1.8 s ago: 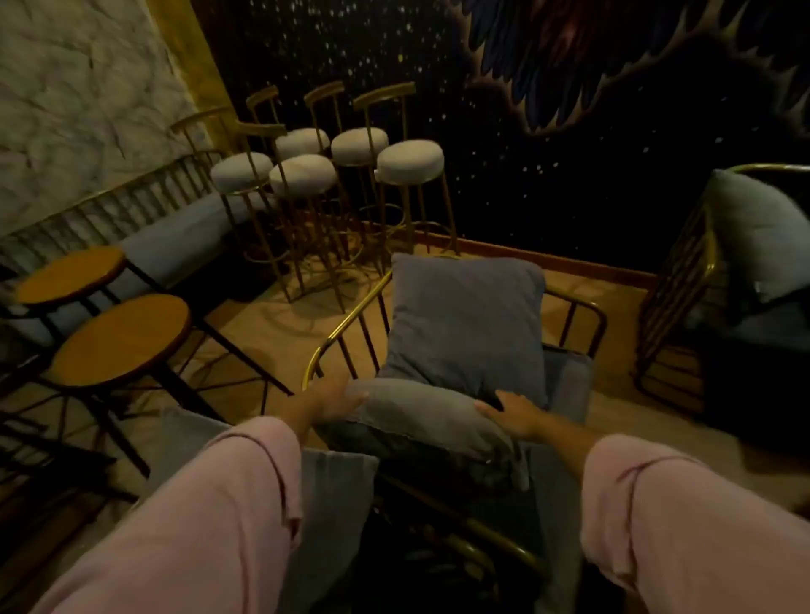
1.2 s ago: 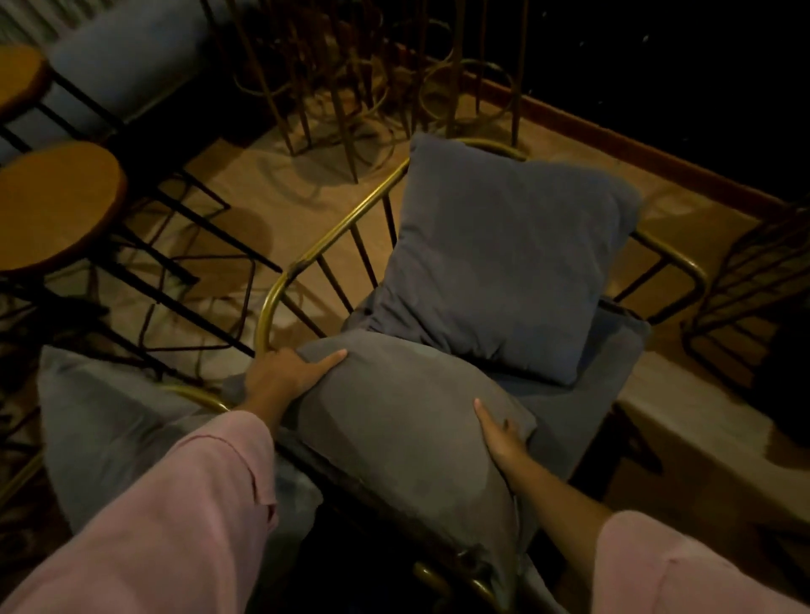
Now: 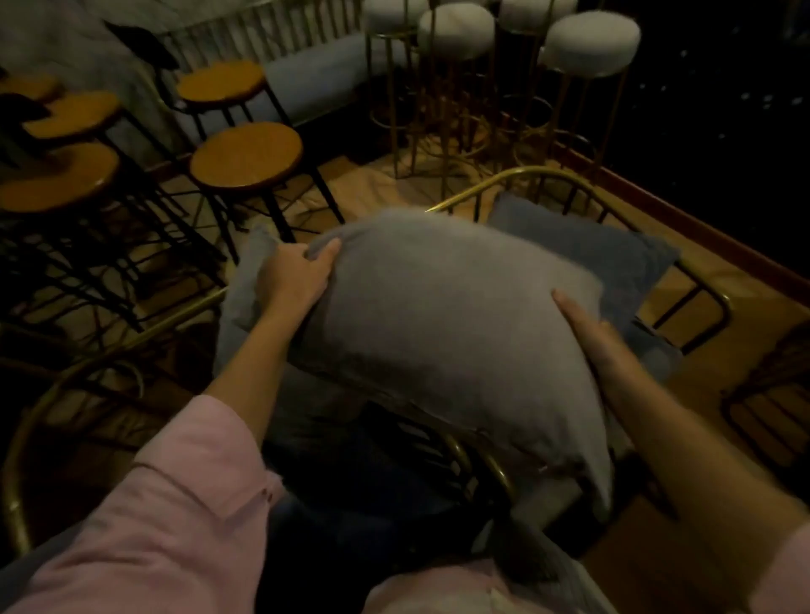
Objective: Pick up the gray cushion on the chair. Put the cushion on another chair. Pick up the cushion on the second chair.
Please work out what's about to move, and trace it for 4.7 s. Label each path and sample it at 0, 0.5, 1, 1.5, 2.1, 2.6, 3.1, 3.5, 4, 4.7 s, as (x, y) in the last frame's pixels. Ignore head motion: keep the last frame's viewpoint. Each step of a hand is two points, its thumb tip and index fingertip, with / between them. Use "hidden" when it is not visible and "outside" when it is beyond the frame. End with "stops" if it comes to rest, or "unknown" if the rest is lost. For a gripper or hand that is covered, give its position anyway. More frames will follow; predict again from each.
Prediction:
gray cushion: (453, 335) (186, 354) (187, 448) (190, 401) stops
blue cushion: (589, 253) (589, 253) (589, 253) (589, 253) (589, 253) (554, 276) (542, 299) (541, 338) (542, 357) (517, 310)
left hand: (329, 239)/(313, 276) outside (202, 518)/(161, 514) (352, 329)/(314, 311) (485, 289)/(453, 291) (505, 244)/(466, 259) (483, 266)/(460, 294) (504, 341)/(490, 359) (510, 350)/(472, 376) (253, 399)/(209, 414)
right hand: (554, 285)/(567, 293) (285, 266)/(329, 239) (246, 446)/(260, 371) (513, 325)/(529, 310) (610, 295)/(611, 300) (603, 279)/(624, 289) (614, 277)/(618, 277) (586, 272)/(584, 268) (580, 289)/(592, 284) (373, 323)/(362, 297)

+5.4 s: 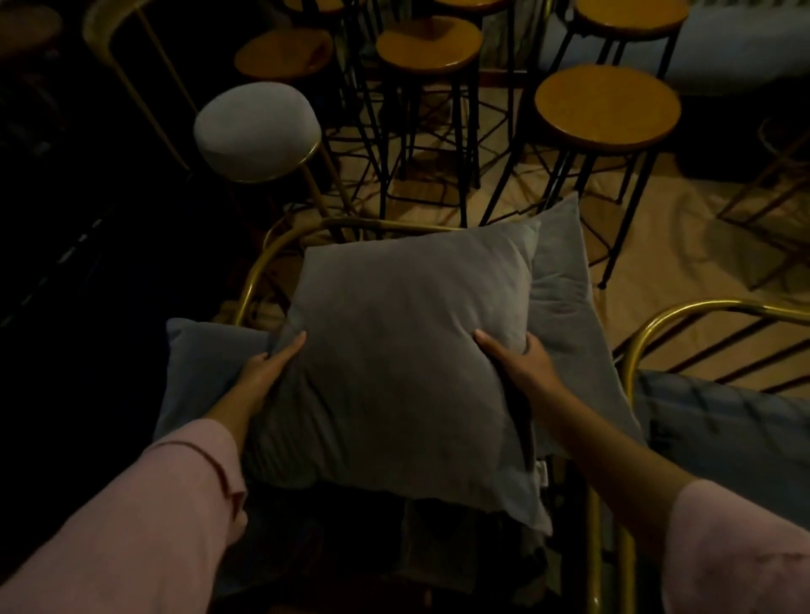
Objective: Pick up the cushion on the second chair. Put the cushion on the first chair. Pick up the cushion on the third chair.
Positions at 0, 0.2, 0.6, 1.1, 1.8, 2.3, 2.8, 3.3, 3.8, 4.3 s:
gray cushion: (402, 373) (400, 375) (471, 312) (771, 269) outside (787, 370) outside stops
gray cushion: (572, 329) (572, 329) (572, 329) (572, 329) (572, 329) (572, 329) (572, 329) (533, 351) (509, 338) (508, 350)
left hand: (313, 335)/(299, 357) (303, 328)/(308, 350) (366, 208)/(383, 229) outside outside outside/(774, 311) (629, 346)/(600, 338) (443, 429)/(431, 424) (433, 359)/(430, 372) (410, 338)/(427, 355)
right hand: (475, 328)/(511, 327) (490, 335)/(518, 326) (711, 321)/(700, 296) outside outside outside outside (596, 383)/(602, 359) (537, 347)/(601, 310) (576, 351)/(616, 321)

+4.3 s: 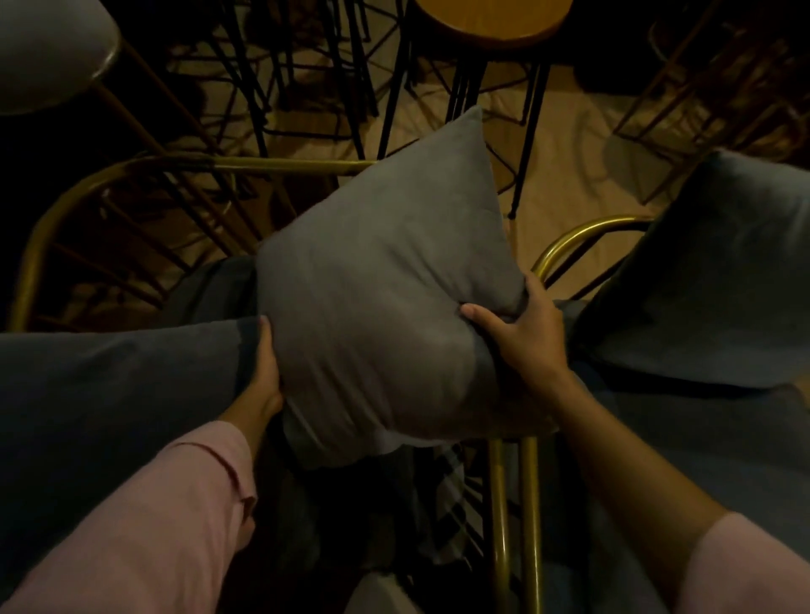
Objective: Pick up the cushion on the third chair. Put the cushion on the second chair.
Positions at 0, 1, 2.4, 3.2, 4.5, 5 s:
gray cushion: (392, 310) outside (772, 488) stops
blue cushion: (108, 424) (108, 424) (108, 424) (154, 456) (273, 449) (275, 437)
left hand: (272, 313)/(307, 327) (766, 457)/(665, 432) (244, 585)/(142, 578) (2, 482)/outside (288, 486)/(231, 467) (745, 504)/(639, 441)
right hand: (460, 306)/(506, 260) outside (498, 536)/(509, 461) (253, 417)/(265, 440) (498, 478)/(521, 444) outside

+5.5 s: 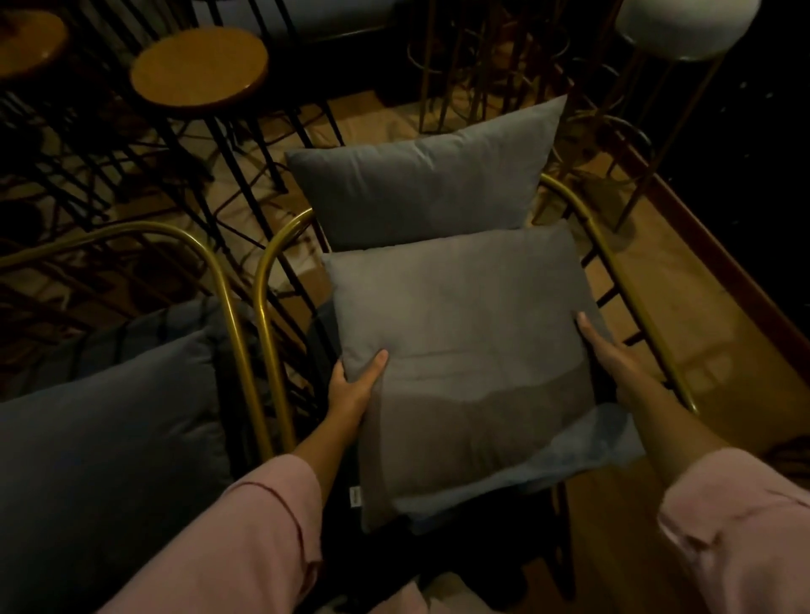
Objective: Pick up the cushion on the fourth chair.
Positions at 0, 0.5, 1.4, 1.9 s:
gray cushion: (468, 361) (356, 374) outside (35, 293)
left hand: (385, 354)/(355, 353) (183, 342)/(202, 359) outside outside
right hand: (575, 312)/(579, 342) (451, 305)/(448, 317) outside/(34, 190) (86, 280)/(124, 254)

